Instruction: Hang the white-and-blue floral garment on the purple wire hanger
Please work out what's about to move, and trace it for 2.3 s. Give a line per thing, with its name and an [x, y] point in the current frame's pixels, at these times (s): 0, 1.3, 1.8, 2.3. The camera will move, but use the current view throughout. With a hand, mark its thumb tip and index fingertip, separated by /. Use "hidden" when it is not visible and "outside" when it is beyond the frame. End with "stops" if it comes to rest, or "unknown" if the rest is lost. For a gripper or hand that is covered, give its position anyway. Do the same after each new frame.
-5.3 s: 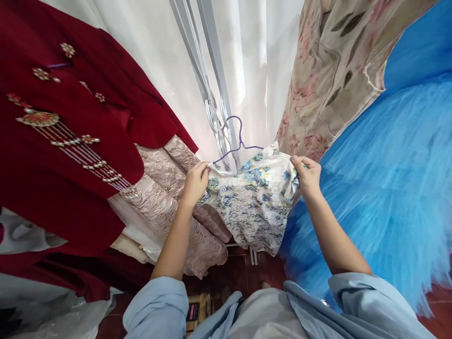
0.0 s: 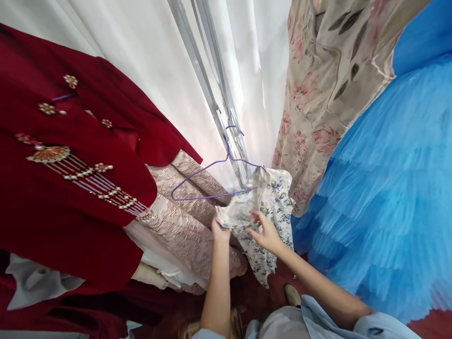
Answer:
white-and-blue floral garment: [263, 215] [242, 211] [234, 203] [225, 201]
left hand: [219, 204]/[225, 208] [178, 220]/[179, 220] [169, 169]/[171, 178] unknown
right hand: [247, 230]/[249, 214] [278, 159]/[270, 157] unknown

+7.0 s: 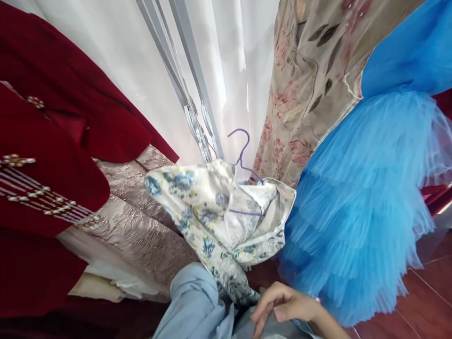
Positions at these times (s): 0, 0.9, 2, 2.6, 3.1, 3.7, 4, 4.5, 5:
white-and-blue floral garment: hidden [217, 216] [223, 222] [222, 238] [214, 209] [229, 265] [228, 281] [259, 290] [261, 288]
right hand: [275, 317]/[250, 322] [227, 245]/[228, 246] [219, 181]/[220, 190] [215, 190]/[220, 197] [226, 233]/[233, 241] [217, 255]/[214, 239] [237, 251]/[236, 251] [260, 251]/[253, 246] [288, 251]/[279, 243]

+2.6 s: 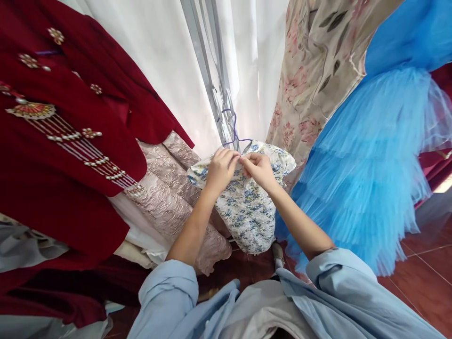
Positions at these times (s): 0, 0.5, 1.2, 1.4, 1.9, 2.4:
white-and-blue floral garment: [244, 196] [234, 179] [247, 227] [246, 238] [274, 242] [275, 243]
left hand: [237, 157]/[239, 156] [188, 134]/[189, 136] [227, 198]/[230, 203] [239, 210]/[243, 213] [262, 251]/[265, 239] [229, 242]/[234, 245]
right hand: [239, 157]/[242, 164] [241, 204]/[248, 210] [236, 220]/[232, 208] [253, 218]/[251, 218] [273, 212]/[267, 211] [298, 211]/[290, 208]

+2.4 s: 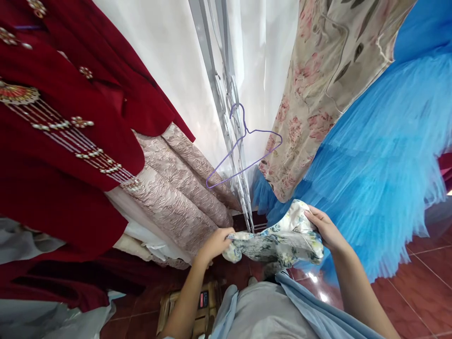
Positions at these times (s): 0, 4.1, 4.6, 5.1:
white-and-blue floral garment: [277, 243] [242, 197] stops
right hand: [303, 212]/[294, 208] [248, 229]/[249, 231] [241, 192]/[248, 203] [233, 145]/[238, 152]

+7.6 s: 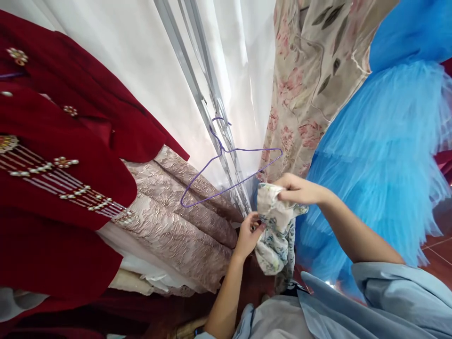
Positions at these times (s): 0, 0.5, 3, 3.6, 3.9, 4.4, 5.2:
white-and-blue floral garment: [275, 228] [265, 213] [227, 217] [238, 208] [240, 207] [241, 205] [246, 206]
left hand: [266, 225]/[262, 218] [252, 247]/[249, 247] unknown
right hand: [278, 198]/[287, 200] [266, 141]/[267, 142] [261, 241]/[257, 236] [244, 242]/[247, 244] [245, 236]/[247, 245] [227, 150]/[228, 160] [237, 173]/[242, 184]

